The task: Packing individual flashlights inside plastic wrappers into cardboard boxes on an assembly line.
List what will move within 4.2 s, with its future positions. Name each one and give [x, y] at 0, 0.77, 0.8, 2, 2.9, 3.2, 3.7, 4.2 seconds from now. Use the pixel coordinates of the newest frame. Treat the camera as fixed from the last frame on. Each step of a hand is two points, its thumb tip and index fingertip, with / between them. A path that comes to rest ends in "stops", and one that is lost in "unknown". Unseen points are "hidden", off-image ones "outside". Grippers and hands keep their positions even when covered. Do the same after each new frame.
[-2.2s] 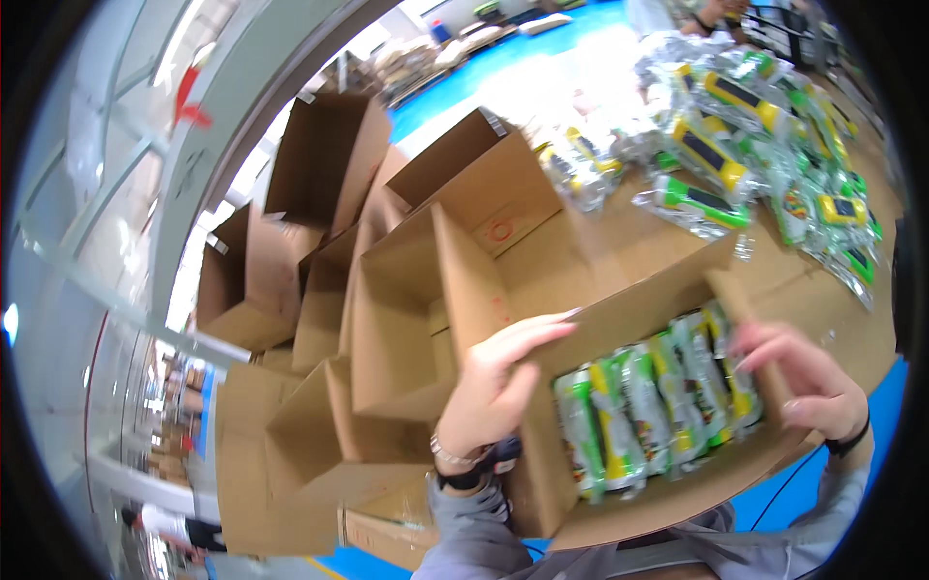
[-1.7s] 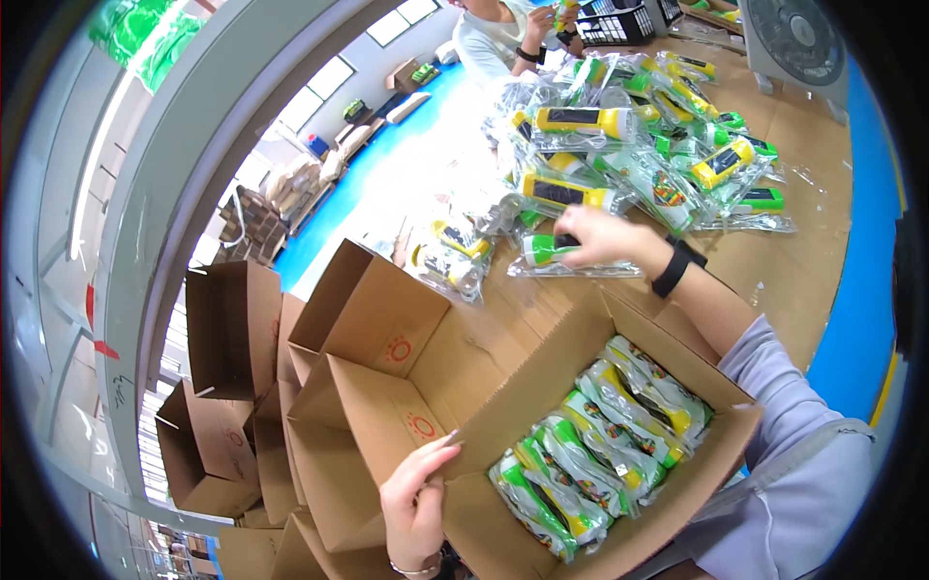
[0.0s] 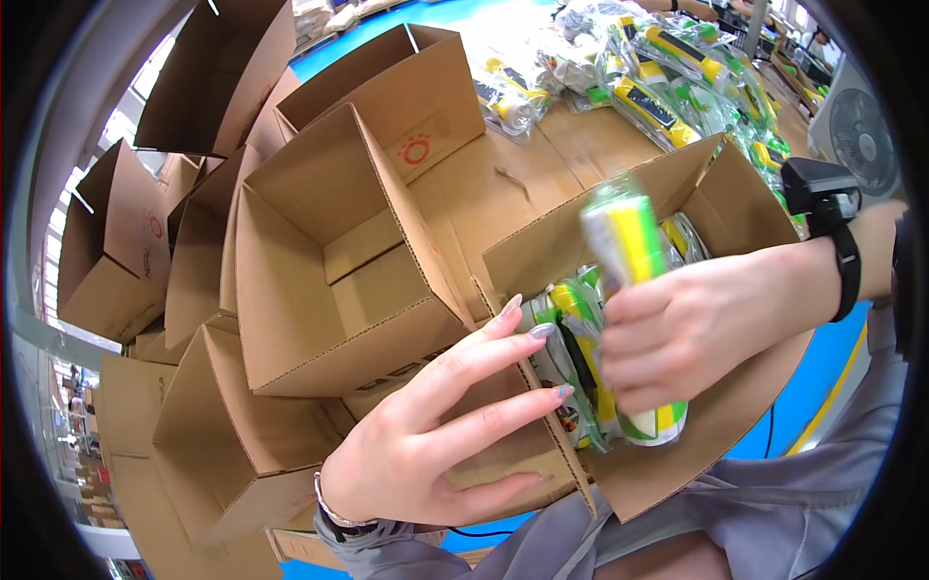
open cardboard box: [646, 326] [617, 341] [616, 342] [642, 313] [639, 319] [629, 322] [623, 329] [621, 345]
wrapped green flashlight: [636, 312] [576, 365] [576, 366] [568, 372] stops
wrapped yellow-green flashlight: [653, 113] [653, 113] [653, 113] [653, 113] [636, 151] [659, 123] [750, 256] [610, 342]
left hand: [535, 479]/[554, 401] [528, 456]/[529, 351] [532, 459]/[521, 337] [540, 450]/[521, 337] [539, 444]/[518, 335] [539, 447]/[520, 335] [538, 444]/[522, 336] [555, 456]/[533, 329]
right hand: [645, 365]/[640, 365] [648, 408]/[607, 334] [645, 407]/[605, 323] [663, 116]/[670, 99] [651, 175]/[648, 151] [672, 153]/[663, 131] [758, 257]/[741, 236] [612, 364]/[599, 364]

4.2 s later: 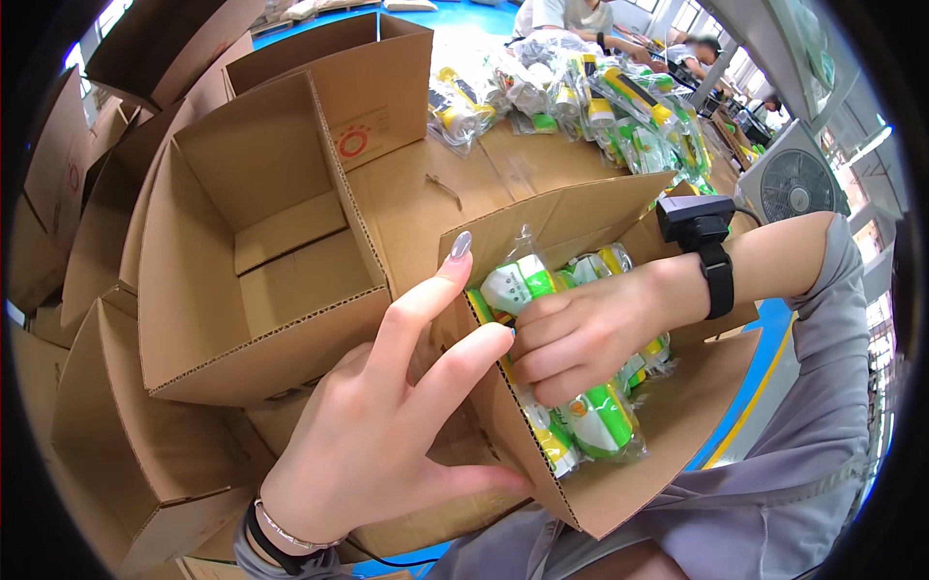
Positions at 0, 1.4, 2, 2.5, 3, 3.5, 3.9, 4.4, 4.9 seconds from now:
open cardboard box: [588, 355] [585, 344] [581, 372] [576, 383] [583, 369] [594, 345] [598, 330] [592, 332] [574, 347]
wrapped yellow-green flashlight: [639, 96] [639, 96] [639, 96] [639, 96] [639, 96] [639, 96] [630, 97] [640, 138] [673, 262]
left hand: [511, 476]/[498, 335] [502, 470]/[494, 333] [517, 473]/[501, 329] [519, 469]/[501, 330] [517, 467]/[506, 324] [493, 462]/[473, 333] [497, 468]/[485, 341] [495, 464]/[480, 344] [491, 461]/[484, 338]
right hand: [557, 379]/[546, 379] [534, 358]/[550, 375] [542, 359]/[574, 351] [544, 366]/[583, 344] [546, 371]/[589, 368] [593, 266]/[572, 275] [628, 90]/[638, 94] [639, 154]/[634, 136] [721, 296]/[695, 255]

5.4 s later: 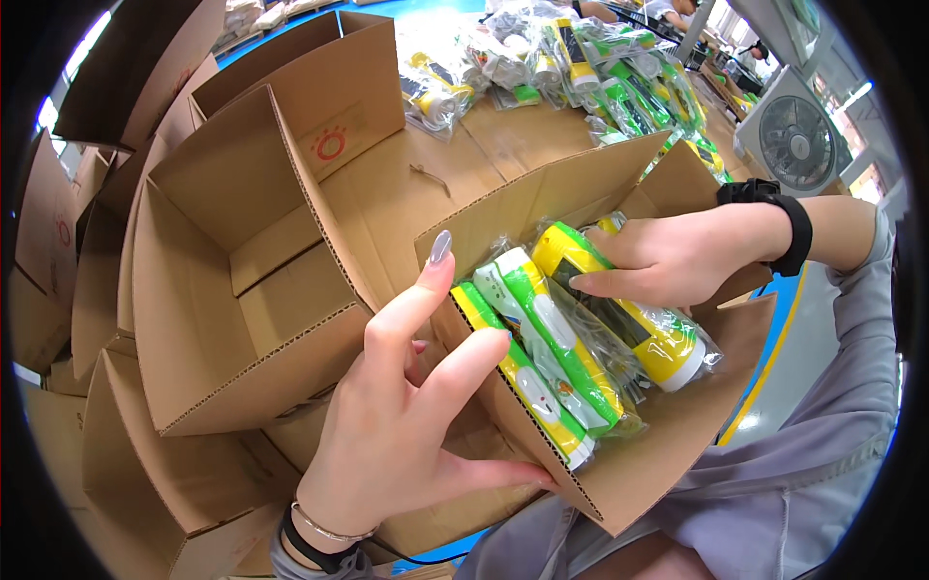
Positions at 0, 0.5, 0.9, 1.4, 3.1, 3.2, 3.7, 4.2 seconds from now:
open cardboard box: [581, 333] [589, 333] [583, 319] [531, 331] [585, 297] [590, 297] [575, 305] [575, 305]
wrapped yellow-green flashlight: [617, 304] [585, 323] [601, 316] stops
wrapped yellow-green flashlight: [704, 127] [704, 127] [704, 127] [615, 178] [632, 123] [635, 132] [632, 133] [621, 119]
left hand: [521, 466]/[491, 327] [521, 466]/[484, 330] [498, 494]/[417, 350] [366, 479]/[355, 393] [454, 335]/[428, 340] [453, 341]/[424, 344] [423, 358]/[405, 365] [421, 355]/[407, 361]
right hand: [622, 301]/[573, 283] [554, 303]/[564, 286] [725, 290]/[697, 250] [630, 165]/[632, 153] [665, 92]/[652, 92] [668, 96]/[651, 98] [667, 92]/[649, 93] [669, 106]/[649, 106]

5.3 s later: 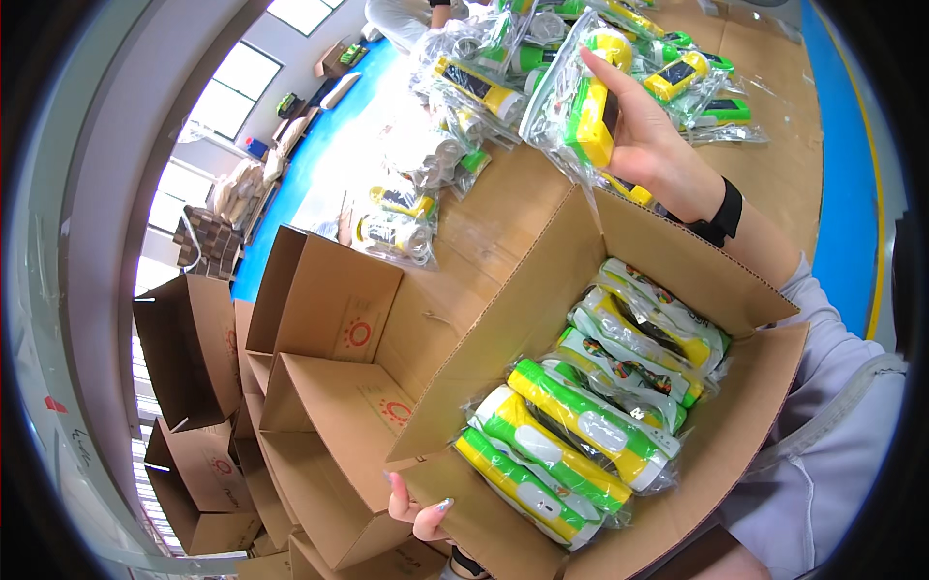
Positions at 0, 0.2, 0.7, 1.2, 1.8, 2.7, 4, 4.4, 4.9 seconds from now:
wrapped yellow-green flashlight: [595, 101] [597, 113] [596, 114] [596, 108] [599, 107] [574, 110] [610, 87] [613, 97] [661, 92]
left hand: [452, 502]/[445, 505] [451, 502]/[444, 505] [448, 496]/[442, 504] [448, 495]/[444, 505] [451, 511]/[438, 501] [450, 499]/[442, 506] [458, 495]/[443, 503] [451, 500]/[440, 505] [463, 483]/[447, 490]
right hand: [584, 56]/[569, 64] [590, 68]/[562, 91] [584, 76]/[572, 99] [595, 81]/[572, 112] [600, 82]/[579, 110] [573, 67]/[555, 82] [636, 45]/[574, 83] [608, 76]/[574, 86] [649, 14]/[580, 59]

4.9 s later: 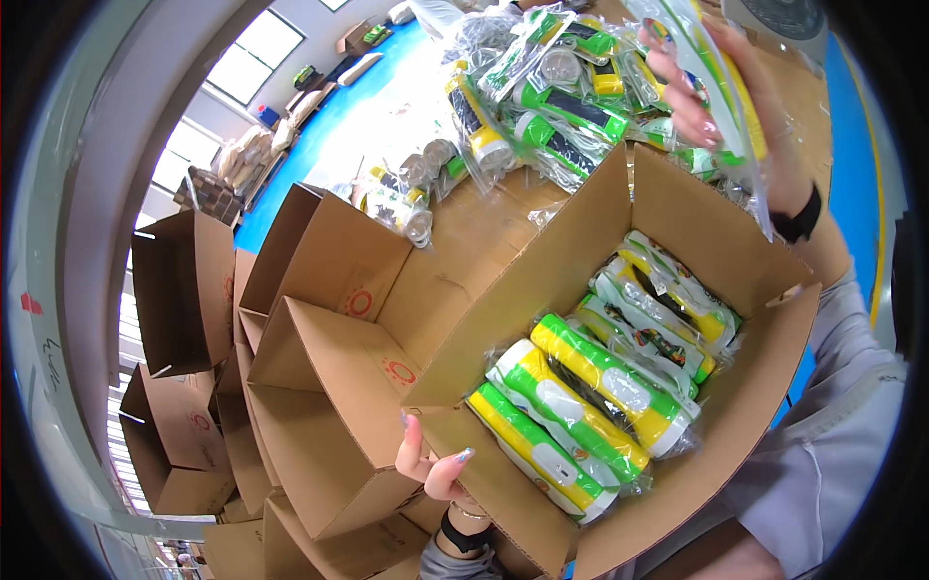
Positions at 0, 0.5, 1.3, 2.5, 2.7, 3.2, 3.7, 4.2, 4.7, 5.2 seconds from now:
open cardboard box: [602, 365] [572, 413] [558, 438] [605, 387] [607, 383] [601, 384] [602, 388] [596, 396] [581, 414] [583, 424]
wrapped yellow-green flashlight: [711, 80] [707, 265] [671, 322] [650, 344] stops
wrapped yellow-green flashlight: hidden hidden hidden [638, 78] [648, 73] [651, 78] [682, 2] [723, 325] [696, 308] [669, 328]
left hand: [477, 449]/[458, 456] [499, 478]/[481, 433] [517, 469]/[499, 424] [488, 485]/[459, 438] [488, 487]/[459, 440] [490, 484]/[460, 435] [499, 480]/[465, 441] [504, 479]/[466, 438] [494, 492]/[468, 425] [506, 486]/[477, 422]
right hand: [708, 18]/[644, 41] [739, 327]/[757, 250] [693, 384]/[694, 318] [637, 74]/[663, 77] [627, 62]/[658, 71] [631, 77]/[651, 84] [679, 13]/[655, 9] [694, 310]/[679, 298] [666, 270]/[653, 284] [639, 270]/[624, 211]

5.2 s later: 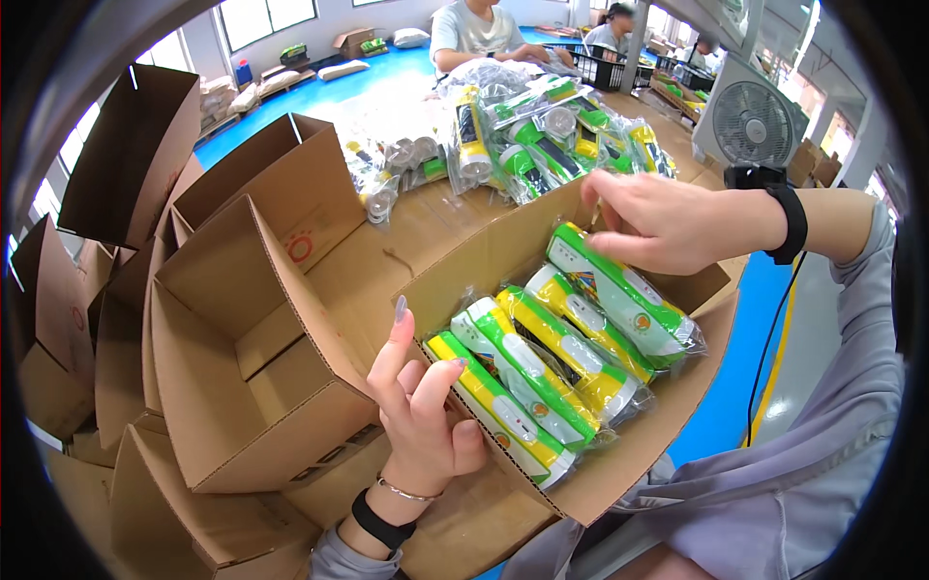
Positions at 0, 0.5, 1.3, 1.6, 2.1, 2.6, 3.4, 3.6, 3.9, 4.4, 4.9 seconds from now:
wrapped yellow-green flashlight: [649, 149] [649, 149] [649, 149] [649, 149] [649, 149] [649, 162] [664, 102] [697, 87] [678, 235] [656, 243] [638, 275]
left hand: [472, 420]/[444, 350] [468, 407]/[441, 342] [482, 403]/[455, 345] [483, 400]/[456, 340] [449, 416]/[419, 356] [445, 391]/[409, 383] [453, 397]/[410, 387] [461, 403]/[417, 380] [455, 424]/[424, 363] [467, 414]/[438, 345] [467, 415]/[436, 341]
right hand: [599, 250]/[590, 213] [616, 310]/[636, 275] [599, 283]/[646, 296] [588, 287]/[632, 303] [585, 140]/[602, 167] [639, 163]/[650, 166] [646, 124]/[642, 115] [702, 151]/[681, 127] [703, 264]/[697, 212] [643, 260]/[640, 204] [635, 289]/[635, 235]

